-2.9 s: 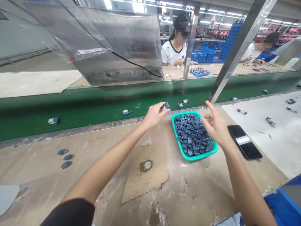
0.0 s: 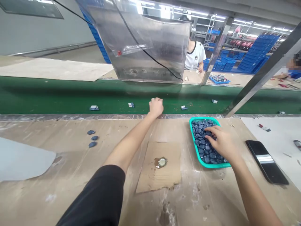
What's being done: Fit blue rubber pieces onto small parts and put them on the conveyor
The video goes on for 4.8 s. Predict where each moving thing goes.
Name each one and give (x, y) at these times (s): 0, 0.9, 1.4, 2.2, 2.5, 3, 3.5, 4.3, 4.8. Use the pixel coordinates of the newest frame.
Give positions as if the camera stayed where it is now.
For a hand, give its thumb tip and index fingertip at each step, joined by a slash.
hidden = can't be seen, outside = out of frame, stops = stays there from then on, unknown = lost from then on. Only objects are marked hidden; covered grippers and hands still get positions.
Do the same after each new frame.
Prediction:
small blue and white part: hidden (146, 145) (143, 156) (169, 111) hidden hidden hidden hidden hidden
small blue and white part: hidden hidden hidden hidden hidden (183, 114) (153, 152) (170, 119) (186, 112)
blue rubber piece: hidden (167, 159) (160, 157) hidden hidden hidden hidden hidden hidden
blue rubber piece: hidden hidden hidden hidden hidden hidden (163, 163) (168, 159) (171, 157)
right hand: (209, 134)/(206, 131) (169, 159)/(164, 160) (160, 158)/(165, 155) (203, 133)/(200, 129) (210, 133)/(203, 128) (209, 137)/(205, 134) (166, 162)/(163, 168) (172, 162)/(174, 161) (177, 160)/(172, 157)

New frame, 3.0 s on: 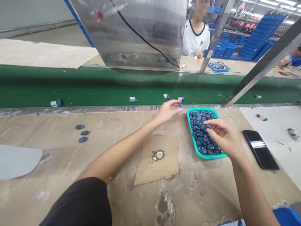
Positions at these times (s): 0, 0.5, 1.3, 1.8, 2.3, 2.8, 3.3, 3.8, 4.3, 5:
small blue and white part: (180, 105) (149, 145) (166, 110) (183, 103) (197, 97) stops
small blue and white part: hidden hidden hidden hidden (152, 152) (91, 185) hidden (169, 93) (170, 96) (170, 96)
small blue and white part: (133, 99) (133, 99) (133, 99) (133, 99) (133, 99) (133, 99) (133, 99) (133, 99) (179, 100) (125, 145)
blue rubber piece: hidden (159, 157) (165, 153) (167, 151) (181, 143) (155, 158) (198, 209) hidden hidden hidden
blue rubber piece: hidden hidden hidden hidden hidden hidden hidden hidden (226, 129) (159, 155)
left hand: (181, 110)/(181, 102) (145, 154)/(147, 141) (164, 116)/(165, 111) (188, 95)/(191, 94) (168, 152)/(170, 142) (147, 162)/(153, 151) (188, 198)/(198, 193) (178, 100)/(180, 93) (178, 103)/(181, 97) (133, 148)/(137, 140)
right hand: (207, 130)/(203, 126) (163, 156)/(159, 161) (168, 155)/(171, 155) (174, 153)/(168, 151) (183, 147)/(195, 143) (157, 161)/(170, 153) (202, 210)/(193, 169) (221, 134)/(213, 130) (224, 133)/(219, 128) (160, 156)/(157, 155)

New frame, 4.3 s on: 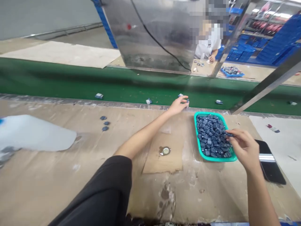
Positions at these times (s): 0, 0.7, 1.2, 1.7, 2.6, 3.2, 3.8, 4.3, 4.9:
small blue and white part: (187, 103) (147, 136) (151, 143) (148, 148) (162, 99) stops
small blue and white part: (149, 101) (149, 101) (149, 101) (149, 101) (151, 110) (152, 119) (144, 146) (158, 146) (176, 148)
blue rubber piece: (229, 134) (165, 150) (166, 144) (157, 147) hidden hidden hidden hidden hidden
blue rubber piece: hidden hidden hidden hidden hidden (167, 151) (166, 145) (172, 147) (184, 150)
left hand: (186, 105)/(189, 100) (144, 141)/(148, 134) (151, 147)/(152, 141) (154, 153)/(155, 147) (183, 103)/(182, 99) (159, 120)/(162, 117) (155, 150)/(156, 145) (167, 151)/(167, 147) (179, 153)/(180, 149)
right hand: (227, 138)/(223, 133) (166, 151)/(163, 150) (166, 148)/(166, 143) (158, 150)/(160, 145) (218, 131)/(213, 130) (168, 151)/(165, 153) (167, 146)/(175, 142) (172, 149)/(182, 146) (183, 153)/(191, 159)

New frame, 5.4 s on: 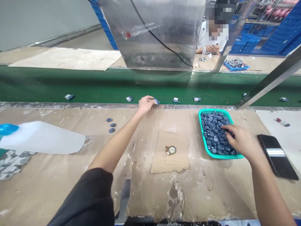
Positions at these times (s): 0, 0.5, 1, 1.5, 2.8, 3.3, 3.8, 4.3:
white squeeze bottle with blue nozzle: (40, 138) (40, 138) (40, 138) (40, 138) (40, 138) (40, 138) (40, 138) (124, 150)
small blue and white part: (176, 100) (168, 112) (157, 127) (163, 137) (175, 155) (163, 101) (166, 101) (166, 101)
blue rubber piece: hidden hidden (188, 145) (172, 149) (170, 158) hidden hidden hidden
left hand: (156, 103)/(156, 100) (183, 99)/(186, 97) (159, 131)/(161, 125) (161, 144)/(161, 136) (167, 159)/(169, 152) (161, 107)/(162, 103) (54, 146)/outside (120, 162)/(113, 151)
right hand: (227, 131)/(221, 127) (225, 132)/(221, 129) (190, 147)/(190, 145) (175, 152)/(171, 153) (169, 157)/(168, 146) (176, 142)/(178, 132) (201, 163)/(201, 154) (216, 169)/(216, 163)

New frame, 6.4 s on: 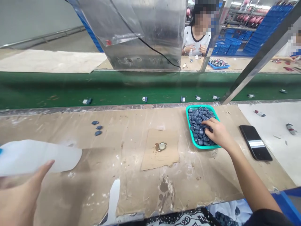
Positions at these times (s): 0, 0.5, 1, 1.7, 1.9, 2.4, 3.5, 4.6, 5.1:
small blue and white part: (198, 98) hidden hidden hidden hidden (108, 154) (128, 150) (161, 99) (156, 102)
small blue and white part: hidden hidden hidden (142, 112) (137, 117) (139, 118) stops
blue rubber piece: hidden hidden (219, 125) (174, 143) (165, 148) (162, 145) (159, 146) hidden hidden
right hand: (208, 128)/(202, 125) (215, 126)/(214, 125) (221, 127)/(219, 124) (177, 143)/(174, 142) (168, 149)/(165, 148) (165, 147)/(164, 145) (161, 148)/(169, 143) (202, 125)/(200, 120) (206, 122)/(205, 120)

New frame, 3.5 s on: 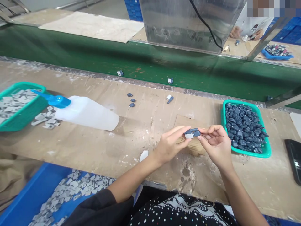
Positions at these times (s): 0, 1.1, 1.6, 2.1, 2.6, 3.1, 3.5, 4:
small blue and white part: (192, 133) (214, 84) (210, 85) stops
small blue and white part: (170, 99) (170, 99) (170, 100) (171, 129) (170, 133) (185, 135) (196, 129) hidden
blue rubber piece: hidden hidden (253, 120) (195, 135) (193, 132) (192, 133) (201, 130) hidden
left hand: (189, 139)/(191, 129) (205, 92)/(204, 88) (172, 104)/(174, 99) (174, 132)/(174, 124) (172, 133)/(174, 130) (187, 139)/(191, 132) (196, 135)/(197, 130) (203, 81)/(204, 77)
right hand: (198, 137)/(209, 134) (245, 126)/(241, 119) (252, 124)/(251, 121) (196, 136)/(193, 134) (193, 134)/(196, 126) (194, 135)/(202, 124) (200, 132)/(209, 128) (250, 124)/(246, 120)

